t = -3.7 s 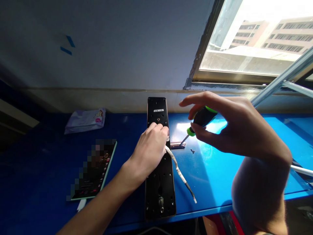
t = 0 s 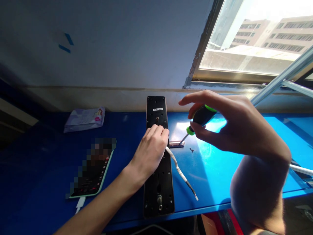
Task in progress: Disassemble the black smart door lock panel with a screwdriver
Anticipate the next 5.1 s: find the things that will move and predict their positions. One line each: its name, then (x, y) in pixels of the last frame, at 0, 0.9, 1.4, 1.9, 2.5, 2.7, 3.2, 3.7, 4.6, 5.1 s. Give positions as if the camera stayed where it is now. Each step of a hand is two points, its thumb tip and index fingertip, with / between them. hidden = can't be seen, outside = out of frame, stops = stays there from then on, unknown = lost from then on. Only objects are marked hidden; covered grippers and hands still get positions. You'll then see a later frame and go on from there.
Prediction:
green and black screwdriver: (198, 121) (210, 121) (233, 124) (240, 123) (237, 123) (232, 124) (215, 117) (187, 101) (182, 105) (184, 100)
left hand: (163, 139)/(166, 142) (179, 134)/(182, 138) (188, 144)/(191, 148) (189, 146)/(191, 151) (188, 146)/(190, 151) (186, 144)/(191, 149) (159, 126)/(157, 112) (157, 131)/(148, 115) (145, 131)/(145, 118) (152, 133)/(146, 119)
right hand: (196, 125)/(178, 106) (207, 123)/(190, 104) (228, 126)/(214, 106) (233, 128)/(218, 106) (230, 127)/(216, 105) (228, 126)/(213, 106) (209, 120)/(201, 97) (175, 101)/(188, 85) (173, 109)/(175, 95) (177, 99)/(182, 90)

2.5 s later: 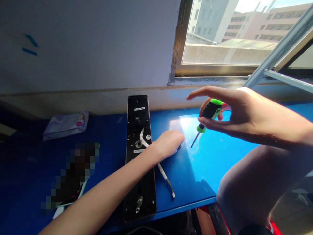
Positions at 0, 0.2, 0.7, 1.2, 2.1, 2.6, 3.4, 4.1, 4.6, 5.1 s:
green and black screwdriver: (206, 118) (202, 119) (175, 114) (143, 99) (141, 104) (141, 99) (140, 104) (137, 109) (134, 111) (145, 110)
black smart door lock panel: (140, 155) (140, 155) (140, 155) (139, 156) (131, 158) (130, 158) (129, 169) (124, 175) stops
left hand: (175, 145)/(177, 149) (172, 143)/(178, 147) (138, 127)/(135, 113) (137, 132)/(129, 117) (123, 133)/(126, 120) (131, 135)/(127, 120) (134, 144)/(128, 125) (136, 146)/(140, 131) (137, 144)/(143, 133) (137, 143)/(143, 133)
right hand: (200, 122)/(188, 101) (198, 122)/(185, 102) (171, 118)/(160, 94) (133, 101)/(140, 82) (136, 108)/(132, 94) (136, 98)/(136, 87) (132, 100)/(134, 88) (116, 101)/(139, 105) (114, 107)/(133, 108) (126, 94)/(147, 104)

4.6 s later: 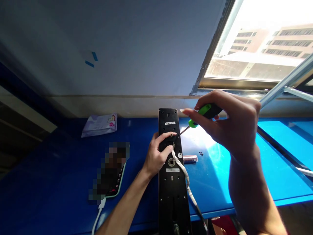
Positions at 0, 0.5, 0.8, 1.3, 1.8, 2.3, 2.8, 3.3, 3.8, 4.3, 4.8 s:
green and black screwdriver: (200, 117) (205, 117) (203, 117) (205, 118) (204, 118) (202, 121) (203, 120) (208, 118) stops
black smart door lock panel: (172, 170) (174, 169) (173, 168) (172, 168) (173, 168) (173, 169) (175, 168) (181, 168) stops
left hand: (171, 146)/(176, 136) (172, 144)/(175, 136) (172, 145)/(175, 136) (172, 145)/(175, 135) (172, 144)/(175, 135) (172, 144)/(175, 136) (171, 143)/(172, 129) (156, 141)/(147, 129) (159, 139)/(150, 130) (156, 137)/(148, 130) (161, 132)/(155, 122)
right hand: (184, 112)/(196, 115) (192, 103)/(205, 112) (186, 110)/(194, 108) (191, 109)/(193, 103) (197, 105)/(194, 102) (195, 120)/(188, 112) (196, 121)/(188, 107) (196, 114)/(195, 111) (195, 116)/(195, 113) (197, 116)/(196, 113) (192, 118)/(196, 116)

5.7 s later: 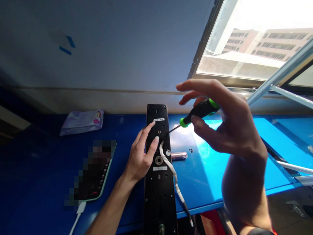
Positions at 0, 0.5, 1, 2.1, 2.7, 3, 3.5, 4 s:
right hand: (187, 120)/(172, 97) (185, 118)/(175, 100) (184, 114)/(177, 105) (189, 110)/(182, 108) (190, 108)/(181, 105) (184, 114)/(181, 103) (183, 112)/(183, 100) (183, 117)/(183, 108)

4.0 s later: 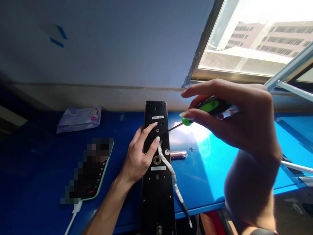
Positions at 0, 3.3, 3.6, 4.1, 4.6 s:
green and black screwdriver: (198, 114) (226, 123) (222, 123) (210, 107) (158, 104)
left hand: (158, 138)/(157, 124) (187, 143)/(190, 147) (187, 137)/(189, 141) (154, 136)/(152, 120) (152, 142)/(150, 130)
right hand: (182, 115)/(183, 104) (223, 124)/(207, 109) (219, 124)/(203, 109) (200, 108)/(204, 72) (148, 112)/(155, 90)

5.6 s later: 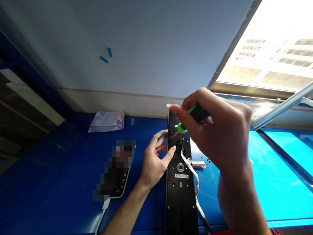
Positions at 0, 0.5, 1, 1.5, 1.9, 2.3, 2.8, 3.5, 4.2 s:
green and black screwdriver: (190, 120) (193, 122) (196, 124) (199, 124) (199, 125) (200, 125) (199, 124) (203, 127) (200, 128)
right hand: (175, 107)/(181, 115) (177, 111)/(183, 114) (186, 118)/(181, 109) (193, 118)/(185, 110) unknown

